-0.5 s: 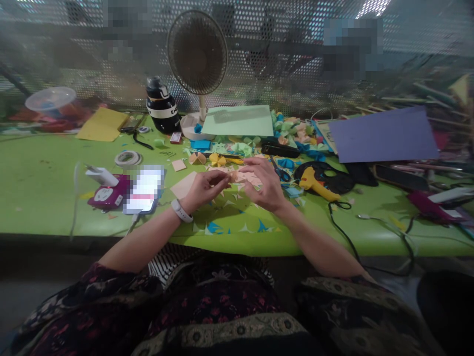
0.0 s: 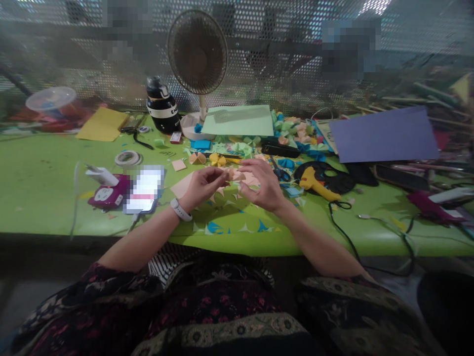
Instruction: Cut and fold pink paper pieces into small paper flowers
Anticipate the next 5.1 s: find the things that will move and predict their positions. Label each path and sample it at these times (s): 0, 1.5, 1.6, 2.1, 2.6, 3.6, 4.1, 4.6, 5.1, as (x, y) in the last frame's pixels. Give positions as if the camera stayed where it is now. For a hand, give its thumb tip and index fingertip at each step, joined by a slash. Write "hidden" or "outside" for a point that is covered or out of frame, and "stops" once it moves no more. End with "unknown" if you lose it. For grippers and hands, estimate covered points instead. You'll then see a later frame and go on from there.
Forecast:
right hand: (241, 184)/(237, 173) (243, 177)/(238, 177) (243, 178)/(236, 178) (242, 180)/(232, 177) (244, 175)/(242, 175) (241, 174)/(239, 176) (242, 176)/(239, 176) stops

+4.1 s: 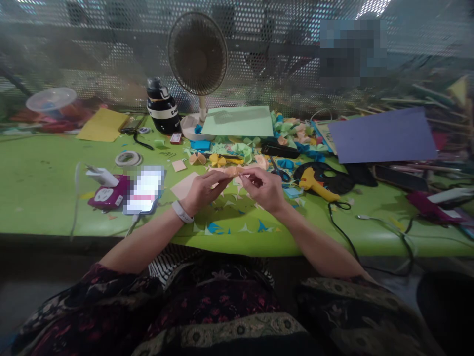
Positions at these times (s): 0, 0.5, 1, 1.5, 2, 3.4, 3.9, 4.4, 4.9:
left hand: (229, 182)/(231, 181) (230, 182)/(231, 181) (230, 182)/(230, 180) (232, 185)/(233, 183) (230, 185)/(232, 182) (222, 182)/(232, 178) (225, 183)/(233, 169) (228, 187)/(237, 171) (223, 175)/(224, 167)

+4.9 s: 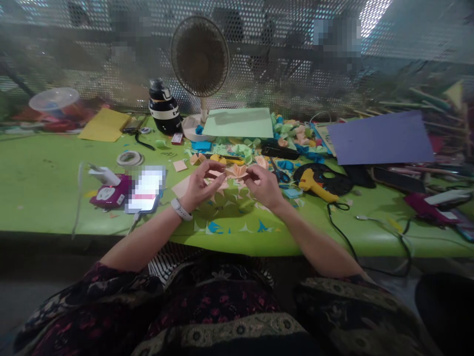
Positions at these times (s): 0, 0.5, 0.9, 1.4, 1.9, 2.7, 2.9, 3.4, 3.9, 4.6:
folded pink paper flower: (237, 171) (233, 177) (235, 171) (295, 122) (327, 79) hidden hidden hidden hidden hidden
folded pink paper flower: (261, 161) (261, 161) (261, 161) (261, 161) (261, 161) (263, 161) (264, 160) (240, 171) (236, 167) (235, 175)
left hand: (224, 175)/(225, 167) (226, 181)/(224, 187) (226, 176)/(224, 182) (224, 172)/(223, 178) (227, 177)/(226, 181) (224, 174)/(224, 177) (226, 175)/(225, 178) (229, 177)/(228, 172) (226, 171)/(225, 175) (232, 180)/(230, 184)
right hand: (243, 176)/(243, 178) (237, 183)/(237, 186) (241, 176)/(241, 179) (295, 133)/(293, 142) (324, 91)/(315, 99) (269, 163)/(267, 162) (271, 160)/(268, 162) (248, 176)/(249, 174) (250, 168)/(249, 167) (241, 176)/(244, 178)

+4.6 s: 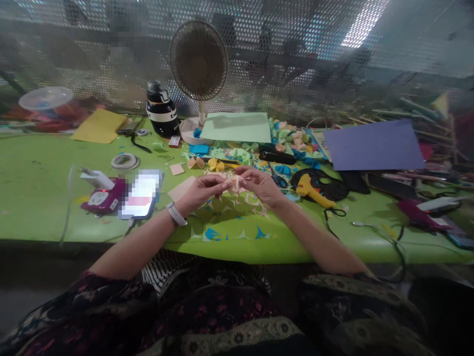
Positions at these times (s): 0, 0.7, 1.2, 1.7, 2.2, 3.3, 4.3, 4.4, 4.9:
folded pink paper flower: (234, 183) (230, 183) (229, 181) (232, 175) (236, 168) hidden hidden hidden hidden
left hand: (230, 186)/(227, 189) (231, 187)/(225, 190) (232, 184)/(225, 188) (224, 181)/(226, 180) (219, 181)/(225, 167) (207, 166)/(206, 157) (209, 168)/(209, 161) stops
right hand: (239, 182)/(242, 183) (235, 180)/(238, 183) (235, 178)/(237, 181) (243, 180)/(240, 177) (245, 180)/(242, 179) (252, 164)/(251, 162) (255, 186)/(254, 182) (256, 186)/(255, 184) (255, 189)/(252, 191)

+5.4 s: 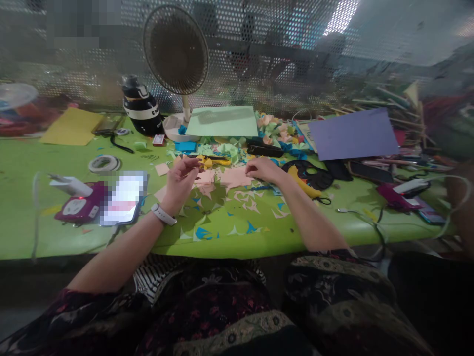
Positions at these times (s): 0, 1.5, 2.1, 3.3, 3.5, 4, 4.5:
pink paper square: (237, 176) (237, 176) (237, 176) (237, 176) (237, 176) (237, 174) (238, 158)
right hand: (248, 175)/(247, 176) (243, 176)/(246, 174) (246, 175)/(246, 175) (246, 175)/(247, 169) (245, 173)/(247, 169) (244, 170)/(250, 170) (243, 155)/(246, 157)

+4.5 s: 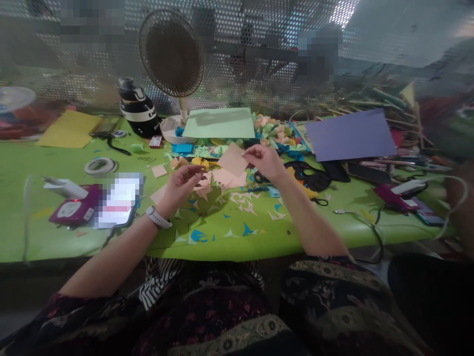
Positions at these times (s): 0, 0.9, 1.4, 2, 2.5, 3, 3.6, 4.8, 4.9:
pink paper square: (233, 160) (209, 176) stops
left hand: (204, 175)/(204, 169) (210, 180)/(213, 182) (215, 187)/(217, 181) (213, 182)/(216, 186) stops
right hand: (240, 157)/(242, 159) (215, 180)/(215, 182) (214, 175)/(224, 179) (213, 176)/(226, 182) stops

